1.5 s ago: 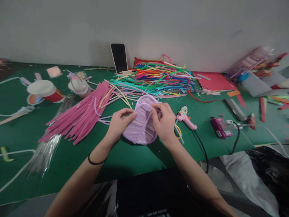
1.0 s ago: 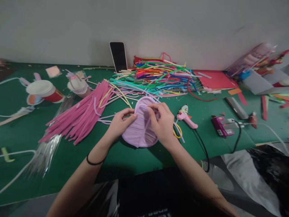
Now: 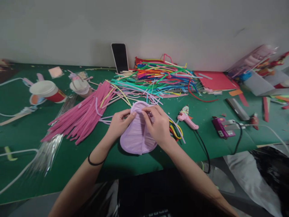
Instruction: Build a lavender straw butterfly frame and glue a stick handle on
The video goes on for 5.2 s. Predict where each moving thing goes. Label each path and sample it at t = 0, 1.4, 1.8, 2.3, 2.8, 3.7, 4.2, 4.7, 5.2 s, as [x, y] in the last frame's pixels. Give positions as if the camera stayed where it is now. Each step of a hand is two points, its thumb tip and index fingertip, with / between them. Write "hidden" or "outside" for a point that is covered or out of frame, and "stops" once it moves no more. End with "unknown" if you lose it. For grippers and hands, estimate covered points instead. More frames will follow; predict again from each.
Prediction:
lavender woven butterfly frame: [139, 131] [138, 130] [138, 131] [137, 132] [137, 133] [137, 133] [136, 136] stops
left hand: [137, 114]/[132, 121] [136, 114]/[133, 120] [135, 113]/[135, 111] [135, 114]/[136, 111] [134, 112]/[135, 113] [126, 106]/[133, 107] [125, 106]/[133, 108] [133, 112]/[136, 112] [133, 113]/[136, 113]
right hand: [145, 113]/[141, 112] [147, 113]/[144, 112] [145, 113]/[142, 112] [144, 114]/[141, 114] [142, 112]/[140, 113] [144, 115]/[140, 115] [138, 119]/[135, 119] [138, 119]/[135, 119] [140, 117]/[138, 118]

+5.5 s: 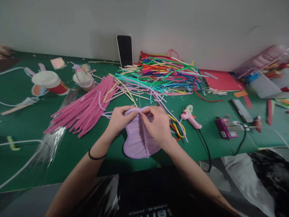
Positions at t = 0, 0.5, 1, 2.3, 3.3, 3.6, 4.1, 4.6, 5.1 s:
lavender woven butterfly frame: [141, 134] [142, 135] [143, 133] [146, 104] [144, 102] [144, 103] [141, 102] [140, 101] [138, 98]
left hand: [139, 112]/[140, 110] [139, 113]/[139, 111] [139, 113]/[138, 111] [126, 98]/[132, 100] [120, 97]/[126, 94] [120, 96]/[126, 93] [119, 95]/[122, 91] [117, 94]/[123, 91] [114, 92]/[121, 91]
right hand: [143, 113]/[142, 115] [148, 113]/[145, 110] [155, 117]/[155, 111] [177, 97]/[171, 95] [172, 107]/[170, 109] [171, 104]/[167, 109] [162, 109]/[159, 112] [160, 113]/[158, 120] [156, 114]/[153, 118]

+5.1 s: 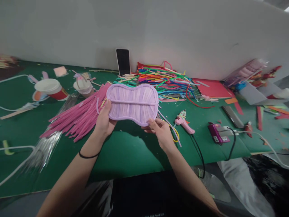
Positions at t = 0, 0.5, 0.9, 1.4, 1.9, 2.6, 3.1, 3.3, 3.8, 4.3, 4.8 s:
lavender woven butterfly frame: [133, 104] [132, 102] [134, 101] [136, 102] [138, 102] [141, 102] [146, 99] stops
left hand: [111, 99]/[117, 97] [110, 99]/[117, 96] [111, 101]/[119, 97] [115, 103]/[123, 99] [116, 104]/[124, 99] [117, 105]/[128, 103] [131, 118]/[134, 114] [133, 118]/[135, 117] [131, 116]/[134, 116] [130, 115]/[131, 117] [128, 114]/[128, 117]
right hand: [149, 119]/[147, 123] [147, 119]/[145, 122] [145, 118]/[142, 122] [138, 117]/[135, 120] [135, 117]/[135, 118] [133, 119]/[133, 122] [139, 116]/[139, 119] [139, 116]/[140, 119] [139, 116]/[140, 119] [142, 117]/[141, 120] [141, 118]/[141, 121]

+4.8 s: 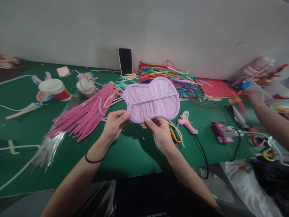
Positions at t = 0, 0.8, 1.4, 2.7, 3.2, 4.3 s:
lavender woven butterfly frame: [152, 100] [153, 101] [152, 105] [134, 121] stops
scissors with red and yellow handles: [173, 131] [173, 131] [173, 131] [167, 125] [157, 137] [174, 128]
left hand: [132, 114]/[131, 117] [135, 114]/[132, 110] [131, 111]/[130, 118] [127, 108]/[126, 105] stops
right hand: [145, 118]/[145, 121] [145, 119]/[145, 124] [142, 122]/[141, 126] [172, 130]/[173, 130] [153, 157]/[153, 145] [156, 144]/[164, 130]

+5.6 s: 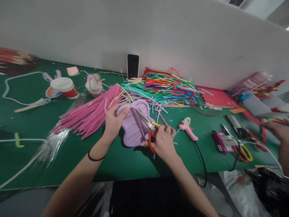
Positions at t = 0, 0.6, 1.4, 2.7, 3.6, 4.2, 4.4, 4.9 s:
lavender woven butterfly frame: [135, 124] [135, 126] [136, 126] [138, 130] [141, 120] [141, 118] stops
scissors with red and yellow handles: [150, 126] [146, 121] [146, 121] [161, 125] [160, 133] stops
left hand: [130, 108]/[129, 105] [131, 109]/[131, 106] [130, 109]/[131, 107] [132, 112]/[130, 111] [130, 108]/[128, 109] [128, 107]/[129, 108] stops
right hand: [143, 138]/[155, 132] [145, 128]/[150, 126] [145, 127]/[149, 125] [161, 128]/[161, 124] [155, 129]/[154, 131] [160, 127]/[156, 129] [158, 127]/[156, 129] [158, 127]/[158, 129]

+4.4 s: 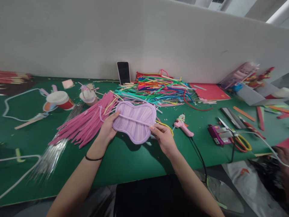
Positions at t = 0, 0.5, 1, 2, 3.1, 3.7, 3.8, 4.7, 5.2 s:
lavender woven butterfly frame: [135, 121] [136, 120] [139, 121] [173, 109] [190, 115] [190, 112] [191, 97] [172, 83] [165, 88]
thin wooden stick: hidden hidden hidden hidden [125, 105] [131, 100] [137, 107] [149, 118] [149, 123]
left hand: [121, 112]/[123, 112] [120, 111]/[120, 112] [123, 113]/[122, 114] [139, 126]/[143, 127] [124, 101]/[122, 102] [133, 95]/[133, 87] [145, 103]/[146, 99] [154, 111]/[156, 108] [155, 115]/[156, 113]
right hand: [150, 127]/[149, 130] [149, 128]/[151, 130] [156, 126]/[157, 133] [194, 104]/[191, 106] [205, 102]/[205, 103] [207, 98]/[207, 100] [212, 80]/[210, 82] [184, 60]/[183, 65] [171, 66]/[171, 70]

